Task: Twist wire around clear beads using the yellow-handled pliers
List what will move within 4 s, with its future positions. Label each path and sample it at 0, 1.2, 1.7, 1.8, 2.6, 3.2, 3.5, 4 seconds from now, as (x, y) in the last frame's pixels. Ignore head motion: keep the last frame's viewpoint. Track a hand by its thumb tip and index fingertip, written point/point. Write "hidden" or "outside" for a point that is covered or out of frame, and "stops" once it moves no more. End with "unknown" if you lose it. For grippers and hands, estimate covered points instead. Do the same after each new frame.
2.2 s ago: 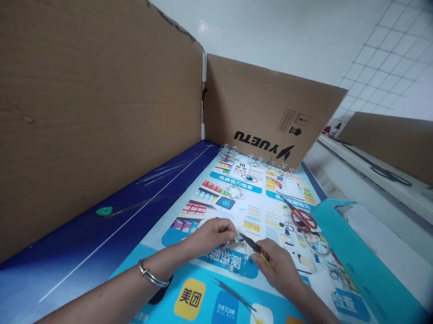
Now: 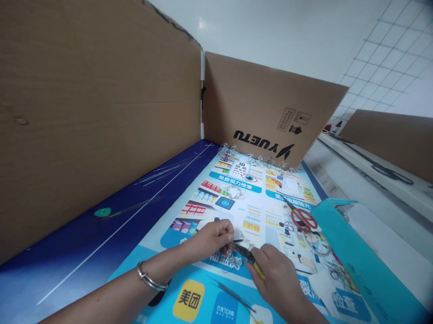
wire with clear beads: (229, 248) (229, 246) (230, 246) (230, 246) (230, 245) (232, 240) (234, 237) (235, 238)
left hand: (237, 236)/(232, 239) (232, 235)/(230, 237) (229, 236)/(230, 238) (228, 236)/(230, 238) (229, 235)/(230, 237) (231, 233)/(230, 234) stops

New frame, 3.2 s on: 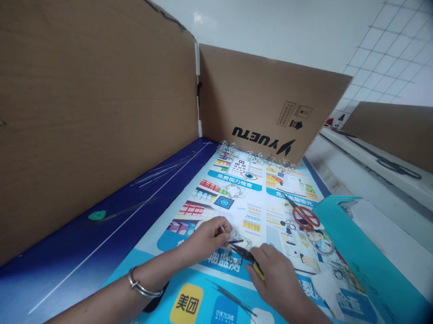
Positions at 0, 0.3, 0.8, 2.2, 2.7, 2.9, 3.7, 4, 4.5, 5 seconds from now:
yellow-handled pliers: (248, 256) (248, 257) (250, 257) (246, 252) (245, 249) stops
wire with clear beads: (230, 242) (232, 239) (234, 240) (230, 237) (230, 235) stops
right hand: (252, 265)/(252, 258) (252, 266)/(251, 258) (253, 267)/(251, 256) (249, 263)/(251, 252) (248, 262)/(251, 250) (246, 261)/(250, 247) (249, 256)/(252, 245) stops

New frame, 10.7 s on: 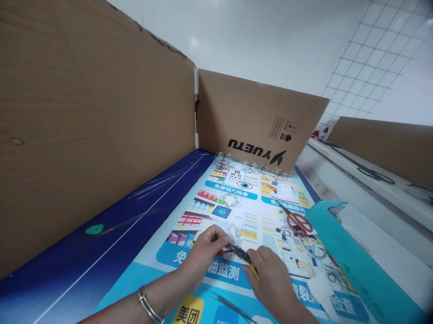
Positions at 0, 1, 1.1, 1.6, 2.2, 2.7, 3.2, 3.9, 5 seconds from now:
yellow-handled pliers: (245, 256) (250, 258) (254, 254) (263, 246) (262, 246) (262, 247) (263, 246) (259, 250) (258, 256)
wire with clear beads: (231, 240) (239, 272) (242, 269) (249, 264) (248, 264) (247, 265) (245, 263) (244, 262) (242, 259)
left hand: (229, 235)/(225, 242) (242, 250)/(239, 258) (243, 250)/(241, 257) (247, 258)/(249, 252) (247, 259)/(249, 257) (245, 259)/(246, 253) (247, 256)/(244, 251) (242, 252)/(239, 249) (239, 247)/(238, 249)
right hand: (248, 265)/(248, 258) (247, 267)/(243, 261) (248, 262)/(245, 260) (256, 251)/(256, 251) (257, 251)/(254, 253) (255, 254)/(254, 253) (256, 253)/(255, 252) (252, 257)/(252, 258) (259, 265)/(256, 261)

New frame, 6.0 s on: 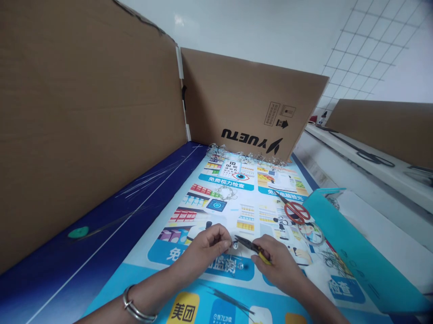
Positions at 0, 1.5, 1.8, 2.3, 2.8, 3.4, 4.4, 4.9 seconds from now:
left hand: (230, 241)/(230, 245) (229, 239)/(228, 243) (229, 240)/(227, 243) (229, 238)/(228, 241) (230, 236)/(226, 239) (230, 236)/(227, 240) (228, 232)/(230, 239) (231, 236)/(232, 240)

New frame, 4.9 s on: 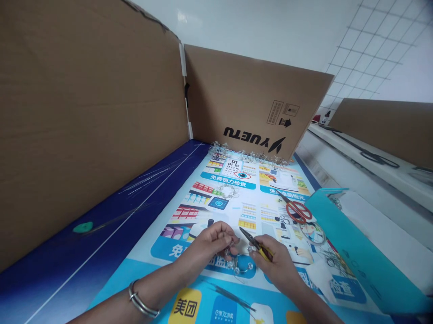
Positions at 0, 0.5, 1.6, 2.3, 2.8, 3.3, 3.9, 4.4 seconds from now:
yellow-handled pliers: (256, 244) (261, 241) (247, 248) (250, 242) (254, 240) (253, 242) (251, 245) (251, 245)
wire with clear beads: (237, 258) (238, 242) (238, 249) (234, 238) (230, 239) stops
left hand: (234, 234)/(235, 238) (229, 235)/(228, 221) (237, 255)/(246, 238) (232, 233)/(236, 223) (231, 231)/(235, 225) (230, 229)/(232, 227) (230, 230)/(229, 231) (230, 231)/(228, 233)
right hand: (254, 253)/(251, 246) (257, 249)/(253, 242) (251, 255)/(247, 243) (253, 251)/(250, 240) (256, 248)/(254, 237) (256, 249)/(253, 237) (256, 252)/(252, 241) (257, 252)/(252, 242)

